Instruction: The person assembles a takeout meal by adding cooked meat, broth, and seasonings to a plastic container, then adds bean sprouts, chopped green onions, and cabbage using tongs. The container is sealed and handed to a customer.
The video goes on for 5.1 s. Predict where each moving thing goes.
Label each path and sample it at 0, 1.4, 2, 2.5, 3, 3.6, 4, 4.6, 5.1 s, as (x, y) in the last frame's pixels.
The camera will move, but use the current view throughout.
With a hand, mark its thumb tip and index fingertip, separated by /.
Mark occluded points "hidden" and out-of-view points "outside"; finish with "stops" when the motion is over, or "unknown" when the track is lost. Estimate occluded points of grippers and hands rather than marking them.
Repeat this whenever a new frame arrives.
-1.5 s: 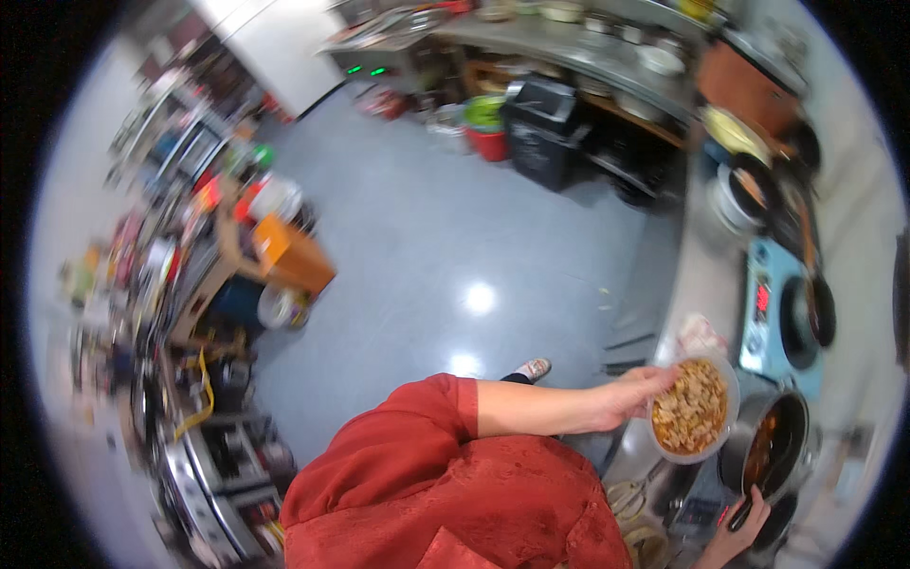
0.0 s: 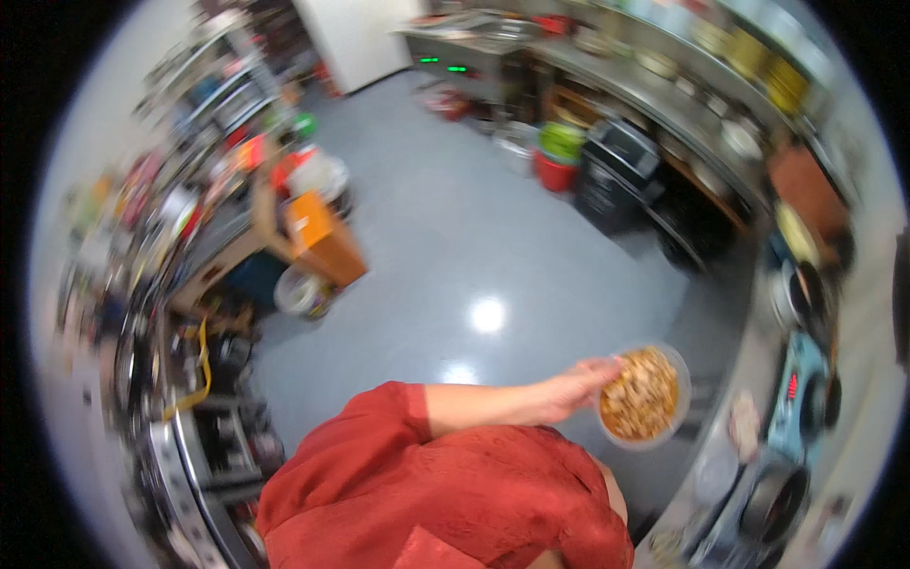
clear plastic container of meat and broth: (643, 395) (657, 475) (657, 482) (649, 507) (653, 520) (656, 508) (655, 505) (659, 531) (662, 530)
small dark spoon: hidden (629, 561) (624, 560) (645, 566) (648, 566) outside stops
left hand: (613, 359)/(621, 363) (696, 433)/(672, 456) (697, 444)/(672, 466) (693, 469)/(664, 491) (695, 485)/(669, 506) (697, 466)/(673, 492) (695, 461)/(672, 488) (696, 494)/(674, 515) (702, 493)/(680, 516)
right hand: (584, 461)/(579, 448) outside outside outside outside (659, 566)/outside outside outside outside

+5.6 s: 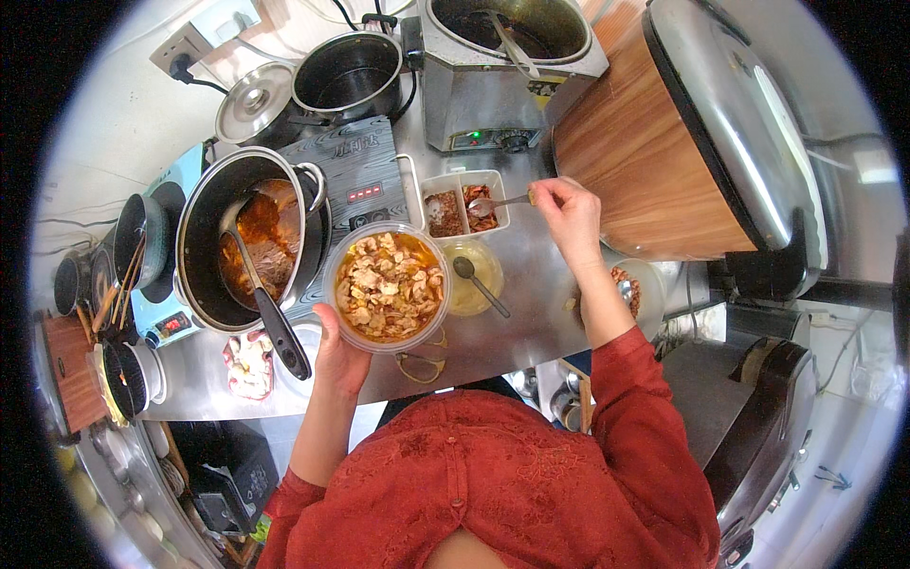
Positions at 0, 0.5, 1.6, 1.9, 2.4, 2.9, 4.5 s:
clear plastic container of meat and broth: (388, 287) (388, 287) (406, 278) (406, 278) (431, 287) (392, 227) (372, 131)
small metal seasoning spoon: (500, 203) (492, 203) (440, 260) (503, 196) (497, 220) stops
long steel ladle: (513, 47) (513, 47) (513, 47) (513, 47) (513, 47) (534, 35) (529, 52)
left hand: (309, 302)/(358, 276) (311, 299)/(360, 274) (328, 287)/(382, 262) (329, 290)/(378, 266) (336, 290)/(398, 269) (250, 253)/(351, 191) (260, 149)/(339, 123)
right hand: (535, 188)/(536, 187) (512, 200)/(515, 196) (507, 269)/(501, 253) (541, 212)/(542, 198) (503, 87)/(505, 36) (563, 4)/(562, 9) (754, 121)/(698, 91)

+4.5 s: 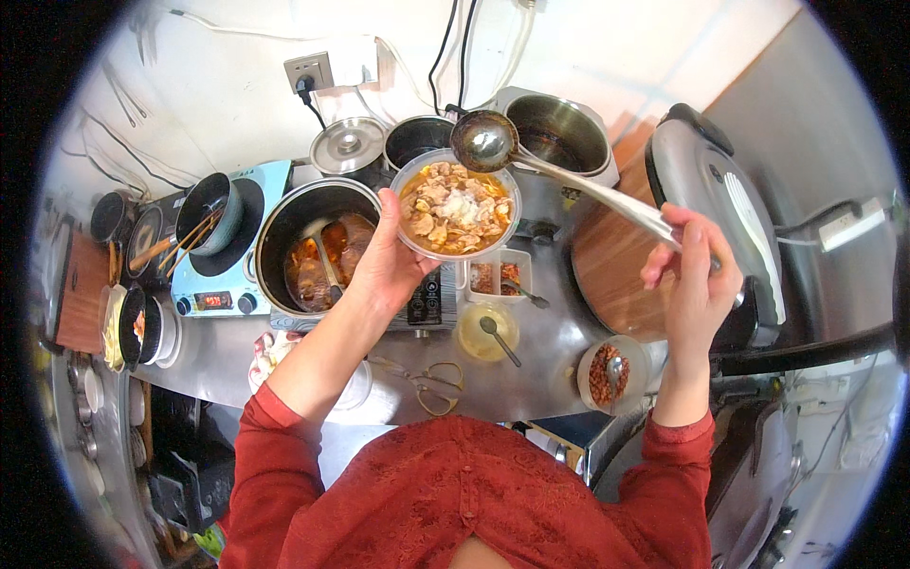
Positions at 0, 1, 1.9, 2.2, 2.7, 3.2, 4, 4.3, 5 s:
clear plastic container of meat and broth: (455, 205) (221, 345) (222, 410) (230, 379) (227, 373) (223, 378) outside outside hidden
clear plastic lid: (353, 383) (353, 383) (346, 396) (336, 400) (207, 371) (209, 374) outside hidden hidden
left hand: (378, 189)/(428, 191) (154, 399)/(194, 351) (188, 428)/(210, 409) (195, 388)/(221, 385) (198, 381)/(202, 370) (194, 385)/(215, 382) outside unknown
right hand: (694, 224)/(666, 209) (477, 367)/(473, 358) (379, 366)/(386, 362) (370, 372)/(368, 362) (251, 361)/(253, 350) (242, 378)/(244, 358) outside unknown

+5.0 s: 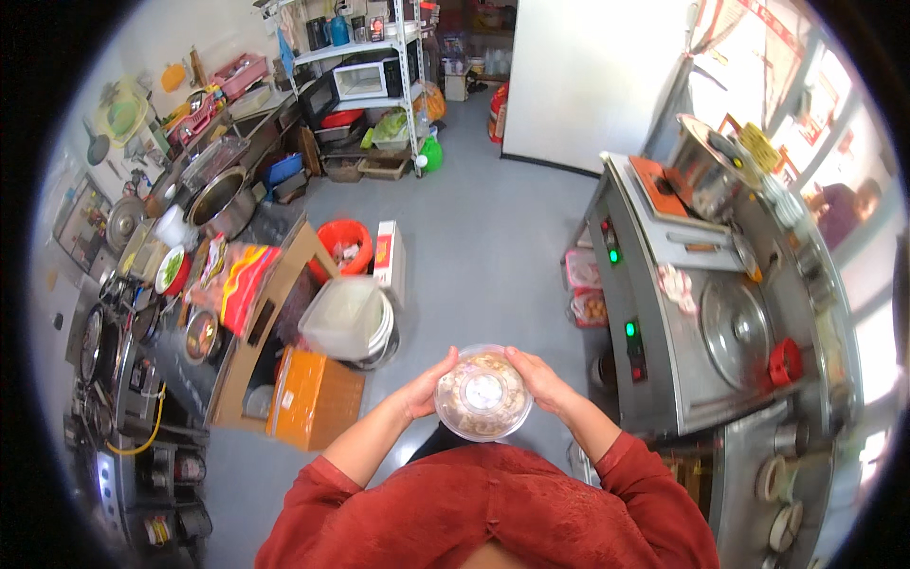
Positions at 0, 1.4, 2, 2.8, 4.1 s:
clear plastic container of meat and broth: (483, 395) (608, 97) (699, 129) (772, 206) (823, 255)
clear plastic lid: (483, 390) (615, 76) (704, 114) (776, 196) (825, 255)
left hand: (454, 346)/(484, 363) (604, 89)/(607, 100) (693, 122)/(699, 128) (773, 196)/(772, 208) (827, 245)/(824, 258)
right hand: (511, 346)/(490, 355) (624, 88)/(614, 95) (709, 133)/(710, 142) (725, 181)/(721, 187) (768, 171)/(770, 177)

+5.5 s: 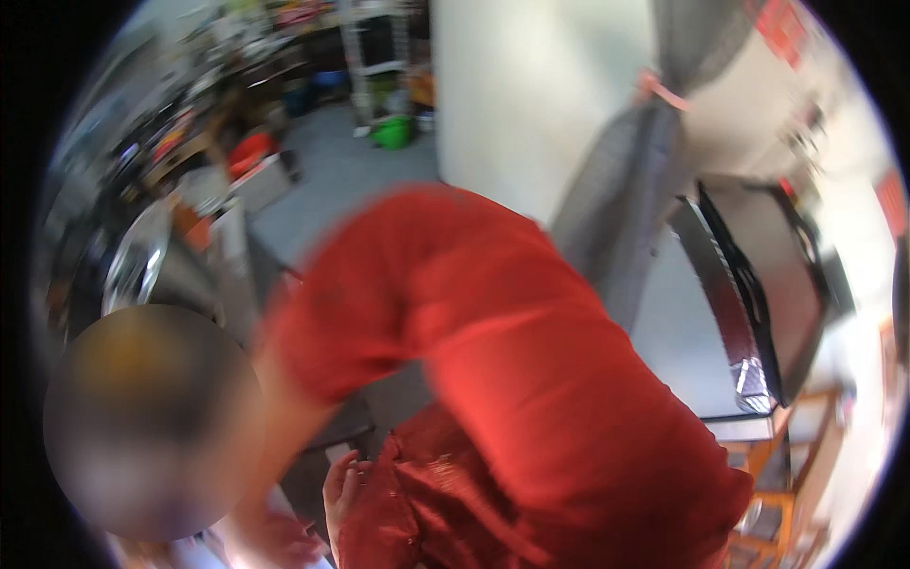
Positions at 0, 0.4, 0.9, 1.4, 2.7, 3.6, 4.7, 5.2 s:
left hand: (349, 453)/(345, 434) (330, 281)/(333, 277) (352, 126)/(359, 128) (349, 88)/(359, 90) (262, 162)/(266, 170) (445, 316)/(452, 325) (406, 347)/(401, 358) (343, 228)/(350, 233)
right hand: outside/(284, 564) (133, 270)/(136, 271) (340, 64)/(338, 66) (345, 81)/(350, 83) (217, 154)/(214, 163) (298, 553)/(290, 565) (363, 267)/(361, 270) (324, 188)/(325, 195)

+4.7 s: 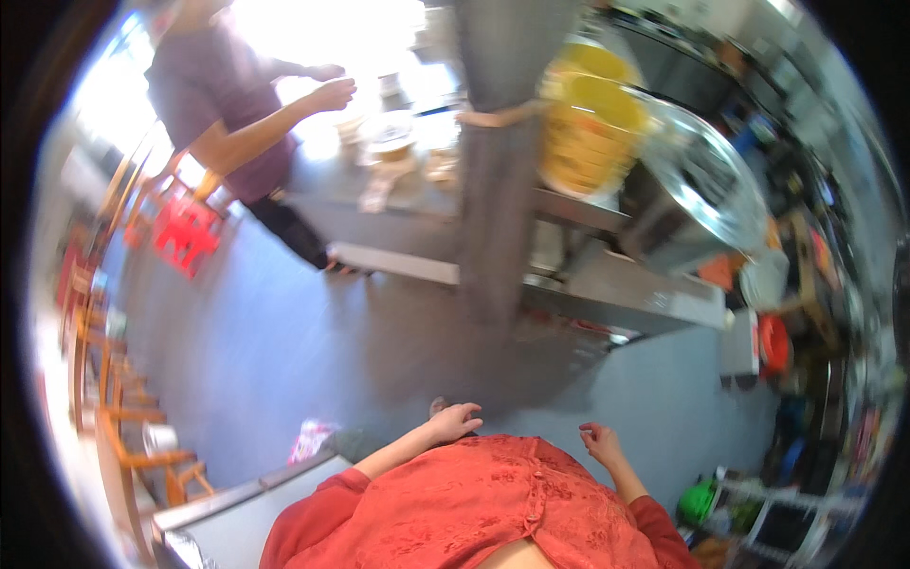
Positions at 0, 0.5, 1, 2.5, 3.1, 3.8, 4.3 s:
empty clear plastic container: hidden hidden hidden (853, 303) (853, 303) (848, 319) (846, 321)
left hand: (478, 425)/(476, 411) (628, 440)/(620, 441) (741, 335)/(737, 329) unknown
right hand: (578, 436)/(579, 431) (681, 438)/(676, 433) (727, 424)/(726, 433) (783, 189)/(781, 190) (821, 225)/(819, 228) (847, 316)/(846, 317) (850, 318)/(848, 321)

